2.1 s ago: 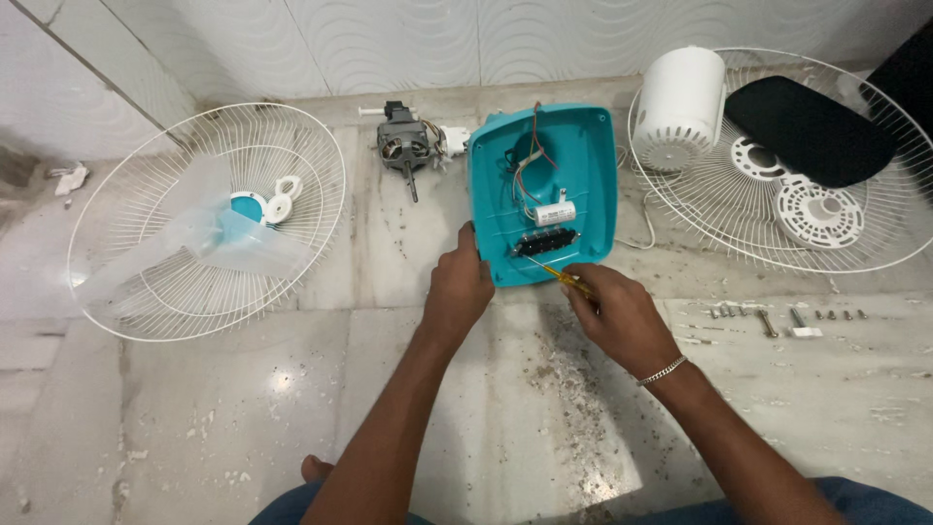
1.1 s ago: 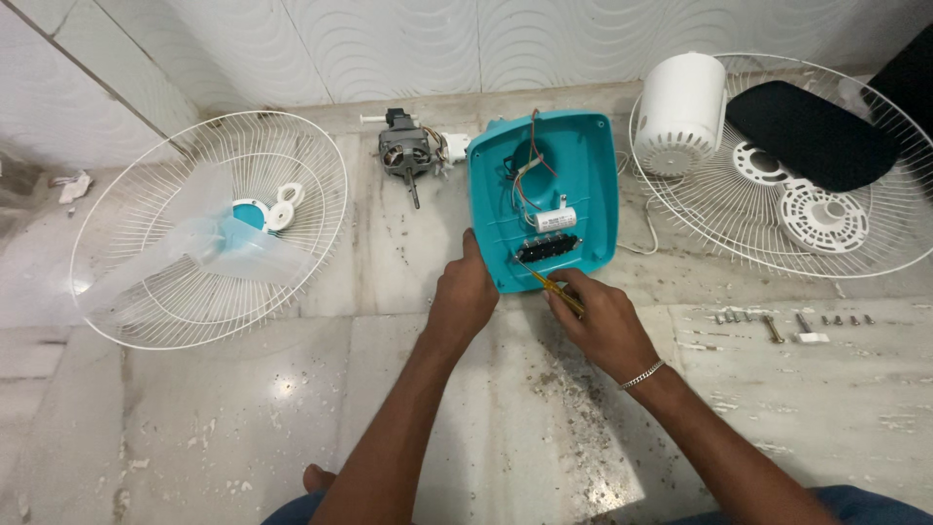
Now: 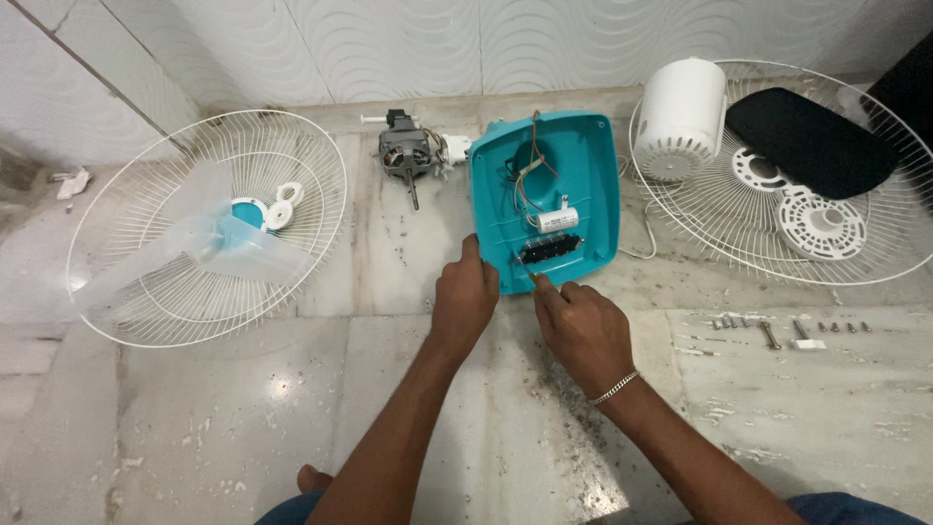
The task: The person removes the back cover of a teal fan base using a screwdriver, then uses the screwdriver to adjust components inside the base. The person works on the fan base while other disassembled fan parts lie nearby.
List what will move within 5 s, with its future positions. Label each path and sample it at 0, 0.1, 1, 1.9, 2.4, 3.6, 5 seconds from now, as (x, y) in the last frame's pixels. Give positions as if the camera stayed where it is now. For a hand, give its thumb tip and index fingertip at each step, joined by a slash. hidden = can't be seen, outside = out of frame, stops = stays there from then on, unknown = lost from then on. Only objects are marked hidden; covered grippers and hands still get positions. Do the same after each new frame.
left hand: (489, 265)/(474, 240) (489, 265)/(473, 237) (491, 270)/(467, 236) (489, 275)/(466, 236) (466, 258)/(445, 231) (490, 266)/(476, 224) (492, 264)/(477, 217)
right hand: (539, 297)/(541, 281) (538, 297)/(539, 275) (542, 298)/(551, 295) (543, 298)/(550, 286) (544, 297)/(549, 285) (539, 296)/(549, 290) (552, 276)/(557, 295)

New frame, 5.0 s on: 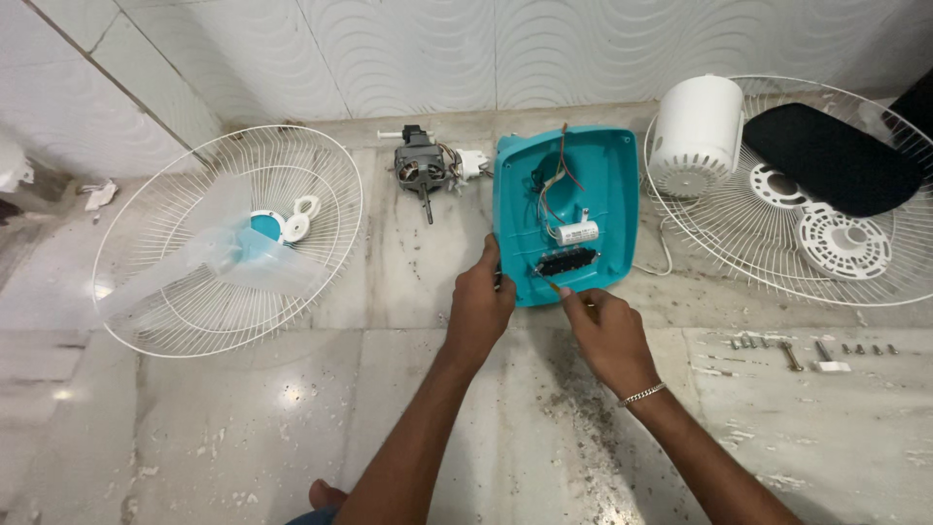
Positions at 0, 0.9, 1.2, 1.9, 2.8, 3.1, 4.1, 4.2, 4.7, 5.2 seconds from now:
left hand: (505, 279)/(492, 232) (500, 280)/(488, 239) (501, 278)/(487, 238) (504, 280)/(489, 240) (497, 286)/(487, 211) stops
right hand: (567, 292)/(571, 311) (560, 302)/(567, 310) (557, 308)/(570, 316) (569, 304)/(558, 315) (555, 299)/(550, 323) (554, 308)/(555, 294) (561, 300)/(543, 314) (560, 300)/(543, 314) (557, 312)/(561, 294) (563, 302)/(552, 317)

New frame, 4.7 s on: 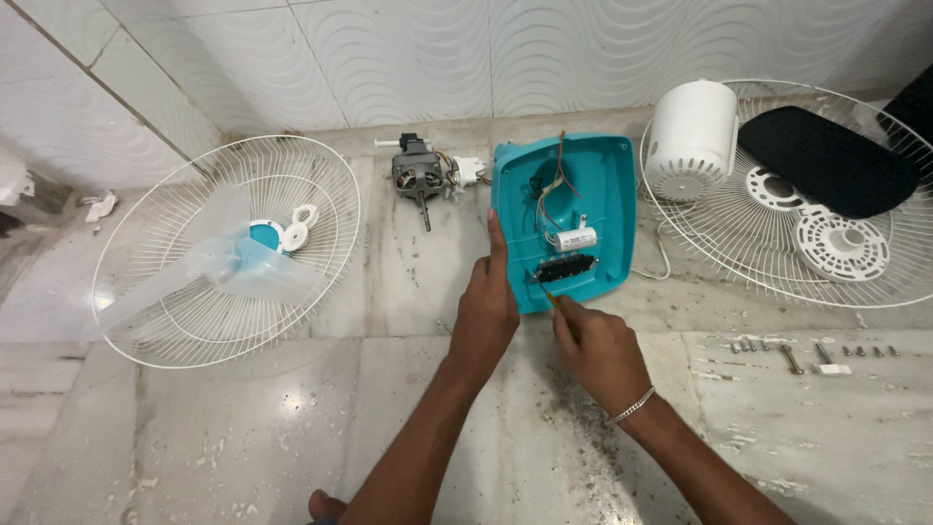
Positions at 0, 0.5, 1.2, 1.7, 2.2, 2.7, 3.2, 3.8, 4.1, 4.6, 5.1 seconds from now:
right hand: (556, 317)/(560, 299) (562, 307)/(551, 322) (555, 317)/(561, 306) (565, 297)/(563, 313) (559, 303)/(547, 313) (573, 302)/(563, 314) stops

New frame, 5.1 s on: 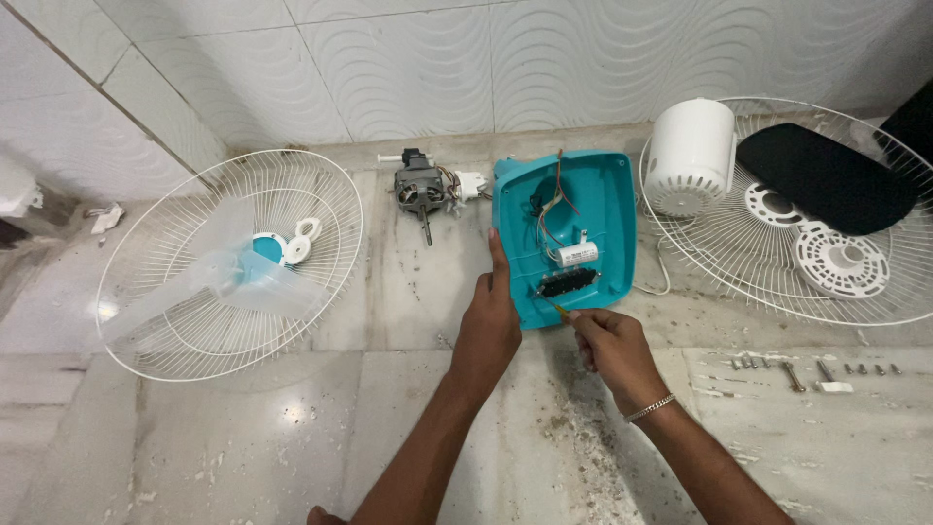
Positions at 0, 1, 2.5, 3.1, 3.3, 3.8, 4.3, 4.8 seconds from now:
right hand: (574, 316)/(562, 325) (566, 340)/(562, 314) (568, 321)/(575, 314) (561, 326)/(564, 311) (562, 330)/(560, 315) (564, 330)/(561, 308) (559, 321)/(556, 324) (560, 331)/(567, 313)

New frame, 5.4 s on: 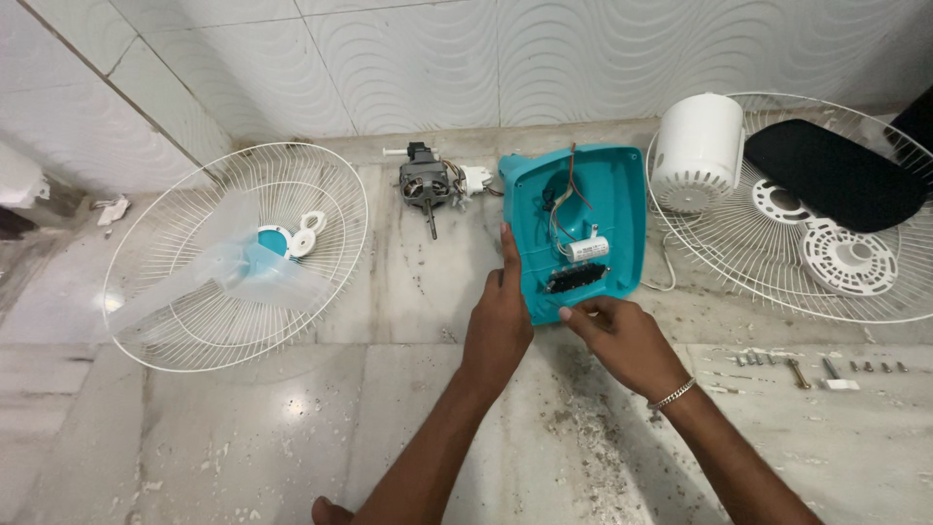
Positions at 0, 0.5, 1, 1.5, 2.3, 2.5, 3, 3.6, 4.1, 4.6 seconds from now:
right hand: (571, 314)/(579, 314) (580, 310)/(583, 308) (582, 309)/(585, 312) (586, 310)/(580, 323) (570, 326)/(578, 315) (572, 319)/(582, 306) (592, 301)/(576, 321) (585, 307)/(570, 326) (580, 303)/(569, 325) (567, 318)/(572, 314)

